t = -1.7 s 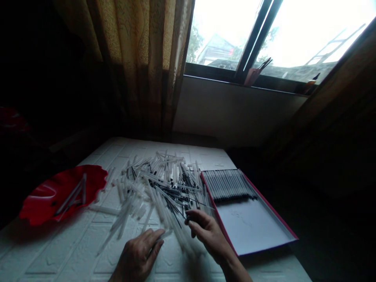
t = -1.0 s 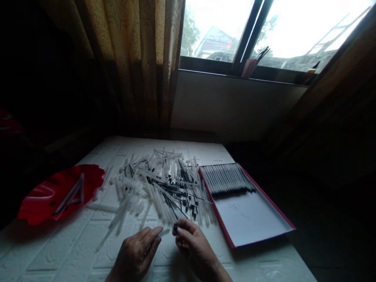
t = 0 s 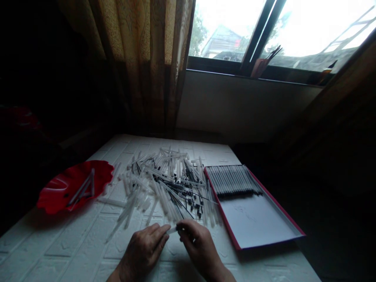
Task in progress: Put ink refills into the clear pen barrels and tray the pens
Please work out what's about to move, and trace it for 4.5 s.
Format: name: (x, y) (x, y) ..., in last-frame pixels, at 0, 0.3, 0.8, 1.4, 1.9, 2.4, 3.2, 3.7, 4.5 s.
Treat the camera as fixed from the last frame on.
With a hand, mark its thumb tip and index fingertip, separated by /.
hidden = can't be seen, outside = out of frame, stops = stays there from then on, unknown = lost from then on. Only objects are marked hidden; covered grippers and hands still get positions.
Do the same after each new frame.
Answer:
clear pen barrel: (169, 232) (169, 233) (170, 237) (172, 237) (172, 239) (173, 240) (173, 238) (178, 245) (181, 218)
black pen tip: (178, 228) (178, 229) (178, 232) (179, 236) (180, 238) (180, 239) (190, 240) hidden hidden
left hand: (167, 238)/(171, 228) (167, 237)/(171, 230) (168, 240)/(173, 235) (168, 241)/(173, 236) (169, 242)/(174, 239) (170, 243)/(174, 238) (168, 241)/(169, 233) (172, 246)/(171, 243) (143, 205)/(148, 203)
right hand: (181, 231)/(176, 229) (180, 229)/(176, 234) (177, 229)/(184, 245) (182, 233)/(181, 243) (182, 237)/(180, 242) (182, 237)/(183, 248) (193, 236)/(192, 251) (184, 249)/(182, 236) (192, 233)/(185, 222)

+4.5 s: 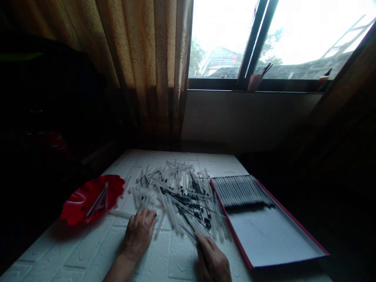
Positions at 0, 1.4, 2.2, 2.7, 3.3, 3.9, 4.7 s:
clear pen barrel: (189, 232) (193, 272) (195, 264) (220, 247) (240, 225) (236, 226) hidden
left hand: (152, 217)/(156, 216) (179, 269)/(186, 269) (184, 261)/(188, 266) (180, 252)/(184, 240) (179, 254)/(184, 248) stops
right hand: (201, 248)/(193, 236) (206, 277)/(206, 281) (207, 268)/(207, 280) (230, 255)/(223, 252) (248, 233)/(244, 233) (244, 232)/(240, 231) (218, 222)/(215, 221)

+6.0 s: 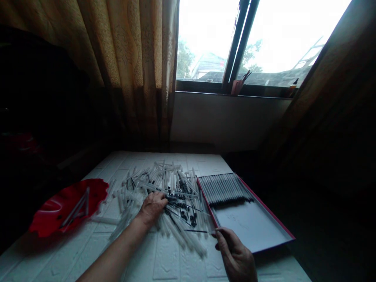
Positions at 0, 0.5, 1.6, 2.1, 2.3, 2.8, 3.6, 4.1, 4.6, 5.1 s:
black ink refill: (200, 231) (198, 228) (195, 230) (188, 234) (184, 238) (195, 232) (174, 239) hidden hidden hidden
clear pen barrel: hidden (168, 223) (161, 228) (165, 234) (167, 239) (165, 236) (173, 239) (162, 231) stops
left hand: (163, 203)/(167, 206) (167, 224)/(171, 221) (160, 233)/(164, 228) (161, 236)/(166, 233) (164, 240)/(169, 236) (161, 242)/(165, 234) (168, 246)/(172, 239) (159, 239)/(162, 229) stops
right hand: (218, 233)/(214, 233) (224, 235)/(218, 232) (217, 235)/(212, 233) (211, 237)/(207, 233) (204, 237)/(202, 234) (220, 234)/(216, 230) (191, 239)/(185, 236) (187, 223)/(181, 212) (185, 211)/(183, 214) (183, 216)/(180, 216)

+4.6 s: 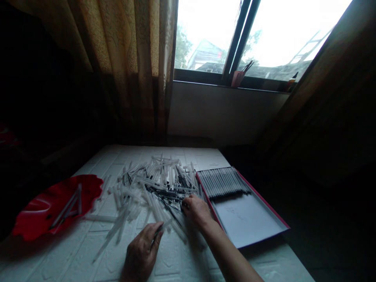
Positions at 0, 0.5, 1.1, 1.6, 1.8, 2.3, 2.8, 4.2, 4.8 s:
clear pen barrel: (162, 228) (163, 229) (169, 234) (172, 239) (173, 239) (174, 240) (174, 241) (177, 246) (181, 249)
black pen tip: hidden (183, 212) (179, 226) hidden hidden hidden (184, 238) hidden (197, 250)
left hand: (161, 235)/(163, 225) (162, 236)/(165, 227) (165, 240)/(170, 231) (168, 246)/(173, 237) (169, 246)/(173, 238) (170, 247)/(175, 240) (169, 246)/(174, 239) (171, 251)/(175, 242) (174, 251)/(174, 247)
right hand: (185, 206)/(183, 208) (184, 212)/(180, 212) (181, 230)/(176, 230) (181, 228)/(181, 243) (182, 229)/(181, 244) (183, 233)/(184, 248) (186, 241)/(182, 242) (187, 238)/(187, 255) (190, 248)/(188, 235)

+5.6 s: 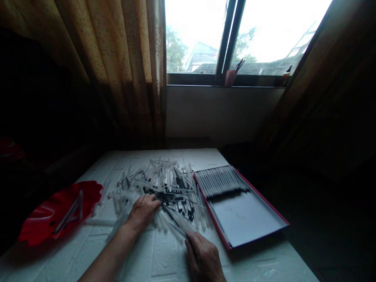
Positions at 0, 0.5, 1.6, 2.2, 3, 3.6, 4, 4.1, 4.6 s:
clear pen barrel: (183, 226) (181, 226) (166, 246) (170, 263) (169, 266) (215, 213) stops
left hand: (156, 206)/(160, 208) (159, 203)/(158, 211) (151, 231)/(155, 225) (157, 266)/(162, 266) (159, 267)/(156, 276) (158, 256)/(164, 248) (158, 256)/(163, 254) (158, 256)/(162, 254) (156, 253)/(161, 253)
right hand: (190, 241)/(183, 234) (188, 242)/(182, 237) (177, 257)/(170, 251) (179, 268)/(182, 272) (179, 264)/(182, 272) (220, 220)/(215, 216) (227, 216)/(224, 216) (225, 216)/(222, 216) (225, 217)/(221, 218)

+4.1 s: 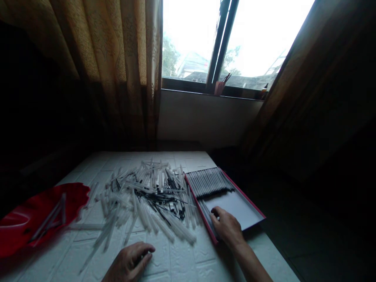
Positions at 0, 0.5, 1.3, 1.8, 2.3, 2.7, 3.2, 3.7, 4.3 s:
clear pen barrel: (208, 211) (207, 211) (210, 220) stops
clear pen barrel: hidden (184, 234) (176, 232) (168, 237) (167, 249) (175, 246) (176, 246) (169, 250) (168, 254)
left hand: (149, 256)/(154, 254) (148, 253)/(153, 253) (148, 254)/(153, 253) (146, 251)/(149, 240) (156, 257)/(159, 257) (161, 220)/(166, 218) (163, 208)/(166, 212) (160, 208)/(156, 212) (162, 212)/(159, 217)
right hand: (213, 214)/(211, 214) (213, 214)/(209, 216) (188, 239)/(183, 236) (186, 242)/(181, 241) (173, 249)/(170, 244) (181, 237)/(176, 240) (182, 236)/(175, 236) (169, 258)/(161, 256) (168, 260)/(161, 256)

